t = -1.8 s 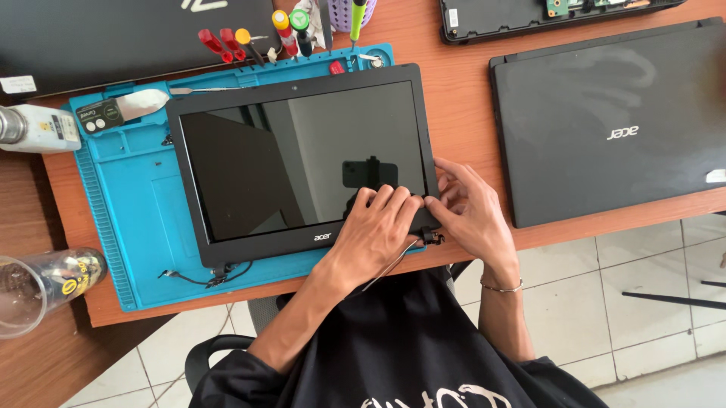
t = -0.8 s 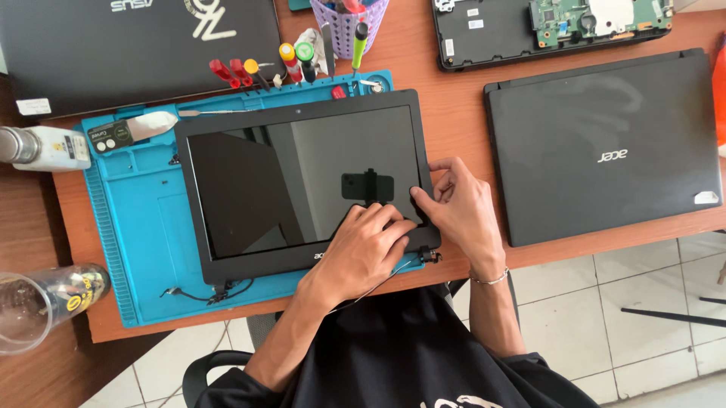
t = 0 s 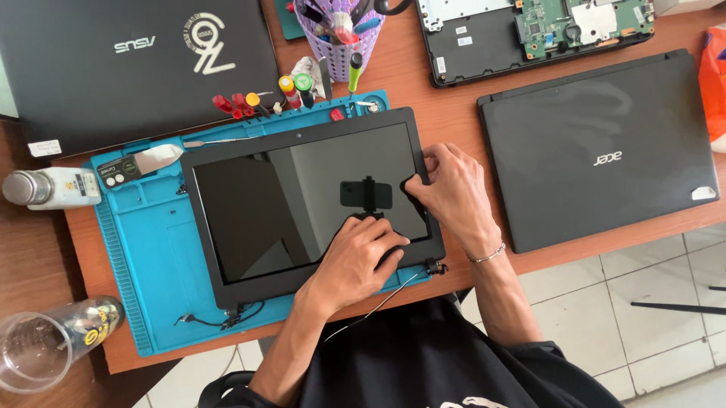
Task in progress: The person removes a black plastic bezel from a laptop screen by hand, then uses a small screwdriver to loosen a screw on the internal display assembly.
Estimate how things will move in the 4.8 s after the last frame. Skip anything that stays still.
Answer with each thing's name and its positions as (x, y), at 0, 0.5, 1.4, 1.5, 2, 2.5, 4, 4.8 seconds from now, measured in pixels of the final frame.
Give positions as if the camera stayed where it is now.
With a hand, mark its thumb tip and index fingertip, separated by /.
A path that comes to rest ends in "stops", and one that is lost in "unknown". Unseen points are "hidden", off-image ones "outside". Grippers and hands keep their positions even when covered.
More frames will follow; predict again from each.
left hand: (399, 252)/(402, 245) (399, 250)/(400, 242) (413, 163)/(408, 158) (413, 164)/(408, 159) (418, 169)/(417, 160) (419, 169)/(421, 160) (404, 171)/(421, 156) (404, 158)/(418, 162)
right hand: (414, 177)/(423, 161) (416, 178)/(425, 159) (420, 185)/(442, 143) (420, 184)/(443, 144) (420, 183)/(444, 145) (421, 183)/(444, 149) (425, 188)/(440, 151) (425, 189)/(444, 148)

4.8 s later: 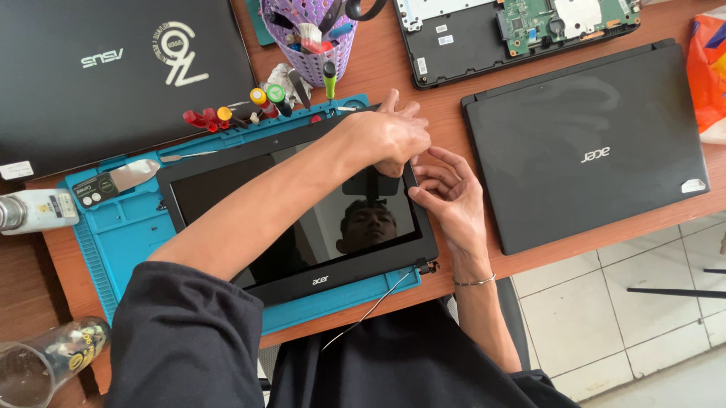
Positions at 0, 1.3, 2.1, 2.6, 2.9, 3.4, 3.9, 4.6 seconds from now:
left hand: (390, 161)/(404, 164) (406, 172)/(398, 165) (347, 174)/(356, 152) (341, 176)/(355, 151) (340, 180)/(355, 151) (339, 182)/(355, 152) (347, 268)/(342, 239) (324, 294)/(315, 268)
right hand: (410, 192)/(429, 150) (411, 193)/(425, 152) (402, 183)/(402, 116) (392, 163)/(392, 108) (392, 158)/(396, 116) (393, 156)/(397, 114) (399, 157)/(395, 105) (384, 282)/(348, 254)

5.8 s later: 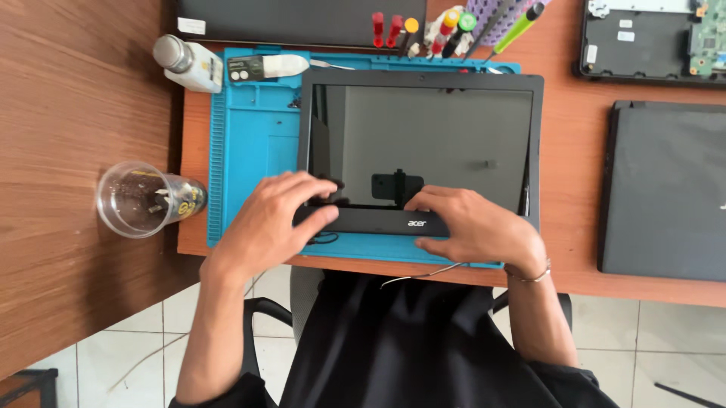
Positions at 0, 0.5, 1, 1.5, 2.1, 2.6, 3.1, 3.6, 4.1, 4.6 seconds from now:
left hand: (335, 215)/(331, 186) (313, 115)/(294, 82) (310, 106)/(298, 85) (325, 88)/(295, 86) (331, 88)/(299, 87) (318, 85)/(301, 74) (322, 90)/(304, 74) (308, 91)/(309, 87) (313, 94)/(311, 81) (309, 86)/(308, 80)
right hand: (421, 243)/(411, 208) (395, 230)/(391, 208) (361, 100)/(358, 65) (329, 81)/(334, 63) (344, 87)/(340, 68) (346, 88)/(342, 65) (341, 86)/(343, 69) (358, 92)/(348, 75) (360, 88)/(352, 68) (365, 92)/(360, 73)

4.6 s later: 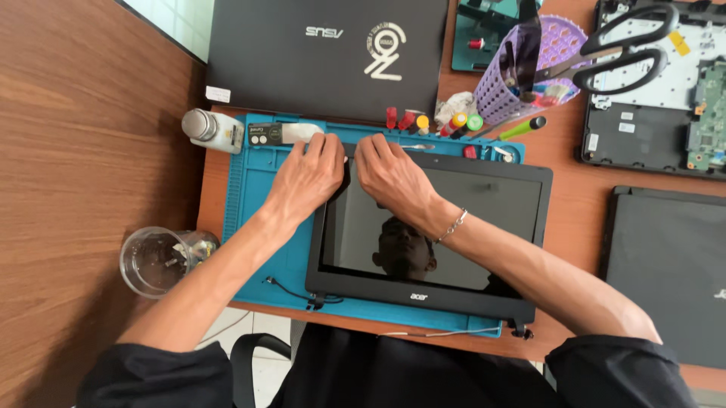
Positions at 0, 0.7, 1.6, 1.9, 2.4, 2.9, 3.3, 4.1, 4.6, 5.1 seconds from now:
left hand: (324, 157)/(324, 152) (327, 157)/(323, 160) (337, 154)/(326, 161) (336, 154)/(327, 159) (328, 158)/(324, 158) (323, 155)/(320, 160) (319, 167)/(324, 159) (347, 162)/(318, 146) (343, 161)/(322, 139) (354, 158)/(345, 144)
right hand: (377, 167)/(374, 150) (374, 163)/(376, 156) (386, 165)/(391, 162) (387, 164)/(389, 161) (379, 160)/(380, 154) (372, 167)/(376, 149) (365, 165)/(375, 152) (360, 166)/(369, 149) (368, 166)/(377, 147) (390, 170)/(390, 145)

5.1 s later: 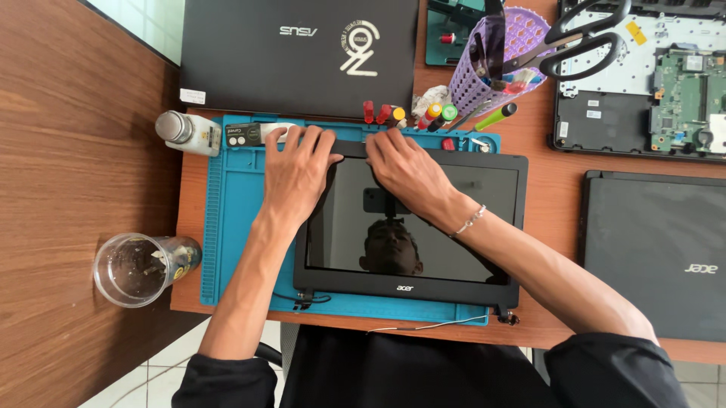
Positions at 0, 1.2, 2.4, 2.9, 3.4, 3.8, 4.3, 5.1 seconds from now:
left hand: (339, 152)/(329, 138) (362, 156)/(353, 141) (386, 164)/(363, 140) (387, 159)/(369, 136) (386, 160)/(373, 142) (391, 160)/(376, 142) (397, 161)/(383, 142) (419, 171)/(409, 150)
right hand: (376, 162)/(375, 137) (415, 167)/(413, 142) (430, 170)/(438, 152) (427, 167)/(433, 149) (426, 166)/(432, 147) (428, 170)/(434, 148) (433, 172)/(436, 147) (435, 176)/(437, 155)

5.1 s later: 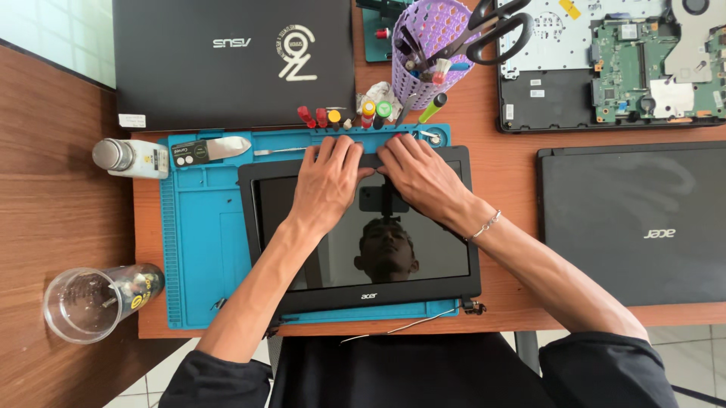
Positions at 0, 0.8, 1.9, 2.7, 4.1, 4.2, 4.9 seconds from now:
left hand: (370, 169)/(356, 151) (377, 167)/(360, 153) (381, 166)/(366, 154) (382, 168)/(368, 153) (401, 168)/(391, 155) (401, 168)/(391, 155) (404, 170)/(396, 151)
right hand: (385, 172)/(384, 152) (406, 169)/(397, 147) (396, 172)/(394, 148) (398, 173)/(396, 143) (422, 174)/(420, 149) stops

